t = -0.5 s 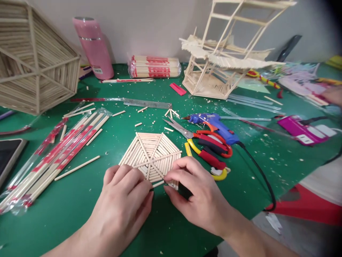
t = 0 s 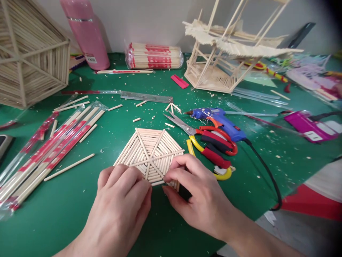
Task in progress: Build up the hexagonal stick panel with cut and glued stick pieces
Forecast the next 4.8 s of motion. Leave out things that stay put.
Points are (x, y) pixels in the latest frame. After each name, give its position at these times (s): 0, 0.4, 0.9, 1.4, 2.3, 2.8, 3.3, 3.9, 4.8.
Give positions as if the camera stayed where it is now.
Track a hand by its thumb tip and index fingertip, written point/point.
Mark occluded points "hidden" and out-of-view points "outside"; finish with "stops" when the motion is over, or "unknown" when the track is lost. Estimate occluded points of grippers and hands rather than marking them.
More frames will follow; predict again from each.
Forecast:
short wooden stick piece: (157, 183) (156, 184) (158, 183) (159, 188) hidden hidden hidden (137, 174) (138, 181)
red and yellow handled scissors: (202, 140) (202, 140) (202, 140) (202, 140) (202, 140) (203, 139) (199, 138) (226, 158) (192, 195)
left hand: (148, 185)/(151, 194) (147, 185)/(150, 189) (148, 186)/(154, 191) (150, 189)/(155, 197) (156, 220)/(160, 230) unknown
right hand: (171, 184)/(165, 185) (171, 184)/(166, 183) (175, 186)/(168, 183) (184, 183)/(176, 179) (228, 146)/(224, 135) (216, 145)/(212, 134) (209, 152)/(208, 136) (222, 175)/(217, 145) (201, 223)/(194, 178)

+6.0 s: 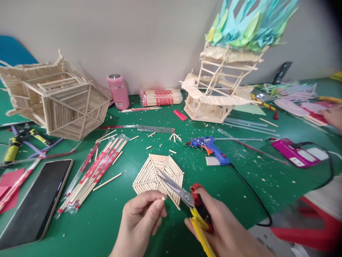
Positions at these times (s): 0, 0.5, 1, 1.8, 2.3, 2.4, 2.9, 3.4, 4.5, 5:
short wooden stick piece: (163, 198) (155, 194) hidden hidden hidden hidden hidden hidden (170, 204) (167, 203)
red and yellow handled scissors: (193, 203) (190, 208) (190, 210) (190, 212) (191, 220) (191, 220) (191, 220) (196, 222) (210, 174) (213, 176)
left hand: (164, 198)/(166, 201) (156, 194)/(157, 195) (156, 197)/(161, 197) (155, 200)/(162, 197) (158, 204)/(167, 207) (158, 204)/(167, 208) (159, 205)/(169, 209) (164, 210)/(175, 215) (168, 207)/(171, 206) (170, 222)/(173, 241)
right hand: (189, 216)/(192, 210) (190, 221)/(195, 212) (191, 226)/(194, 213) (191, 227)/(193, 215) (197, 236)/(190, 220) (198, 237)/(190, 222) (199, 234)/(193, 223) (204, 237)/(197, 223) (216, 182)/(220, 167) (174, 222)/(169, 226)

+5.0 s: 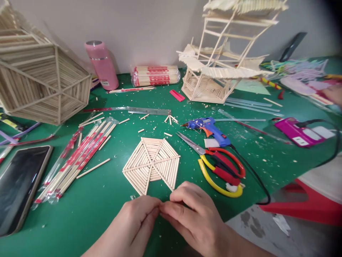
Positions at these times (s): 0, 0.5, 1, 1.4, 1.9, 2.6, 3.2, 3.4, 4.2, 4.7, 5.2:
short wooden stick piece: (160, 188) (157, 186) (154, 181) (157, 180) (157, 181) (156, 180) (158, 180) (159, 180) (149, 175) (140, 171) (150, 177)
left hand: (163, 208)/(166, 227) (146, 192)/(150, 198) (147, 191)/(152, 193) (148, 194)/(155, 186) (148, 193)/(153, 190) (149, 192)/(152, 193) (156, 191)/(159, 188) (157, 190)/(161, 190) (161, 195)/(159, 203) (147, 170)/(142, 171) (145, 173)/(144, 177)
right hand: (167, 208)/(162, 212) (166, 184)/(164, 190) (164, 180)/(160, 185) (170, 181)/(165, 181) (171, 180)/(166, 182) (170, 179)/(166, 183) (174, 180)/(169, 181) (176, 180)/(171, 180) (179, 177)/(174, 177) (225, 163)/(226, 153) (217, 167)/(217, 153)

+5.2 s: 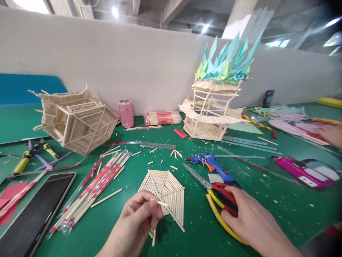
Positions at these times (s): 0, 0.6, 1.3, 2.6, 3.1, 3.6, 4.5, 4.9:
short wooden stick piece: (161, 204) (167, 212) (162, 203) hidden hidden (176, 228) hidden hidden
red and yellow handled scissors: (215, 194) (191, 204) (195, 210) (196, 235) (196, 235) (196, 235) (201, 233) (200, 236)
left hand: (158, 198)/(156, 204) (166, 209)/(166, 215) (165, 205)/(167, 210) (164, 214)/(169, 210) (158, 216)/(169, 216) (170, 228)/(179, 234) (163, 212)/(164, 228) (163, 214)/(167, 226)
right hand: (225, 205)/(223, 190) (175, 209)/(181, 198) (183, 221)/(185, 202) (199, 247)/(194, 225) unknown

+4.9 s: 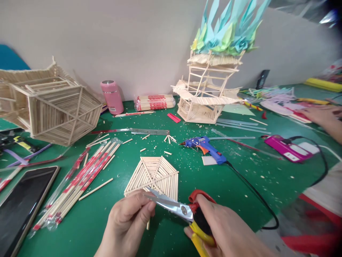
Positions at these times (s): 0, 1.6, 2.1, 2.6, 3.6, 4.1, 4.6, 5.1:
red and yellow handled scissors: (193, 216) (193, 217) (210, 180) (210, 177) stops
blue hot glue gun: (205, 146) (205, 146) (205, 146) (205, 146) (207, 163) (204, 196) (203, 202) (207, 194)
right hand: (193, 227)/(192, 214) (192, 233)/(194, 215) (207, 188)/(213, 183) (223, 160)/(220, 152) (209, 175)/(212, 181) (209, 219)/(214, 227) (206, 220)/(203, 211) (208, 216)/(204, 212)

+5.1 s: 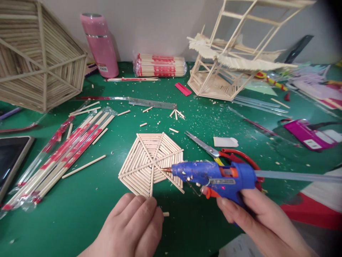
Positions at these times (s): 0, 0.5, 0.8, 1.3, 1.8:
hexagonal stick panel: (153, 163) (153, 163) (153, 163) (154, 164) (164, 168)
short wooden stick piece: (165, 214) (109, 159) (114, 155) (115, 155) (126, 158)
blue hot glue gun: (220, 179) (214, 163) (207, 161) (205, 161) (220, 166)
left hand: (152, 219)/(162, 211) (116, 174)/(120, 170) (125, 166)/(122, 171) (127, 166)/(125, 168) (137, 171)/(136, 173)
right hand: (220, 204)/(214, 198) (207, 185)/(205, 173) (205, 184)/(198, 171) (201, 184)/(196, 177) (212, 194)/(208, 190)

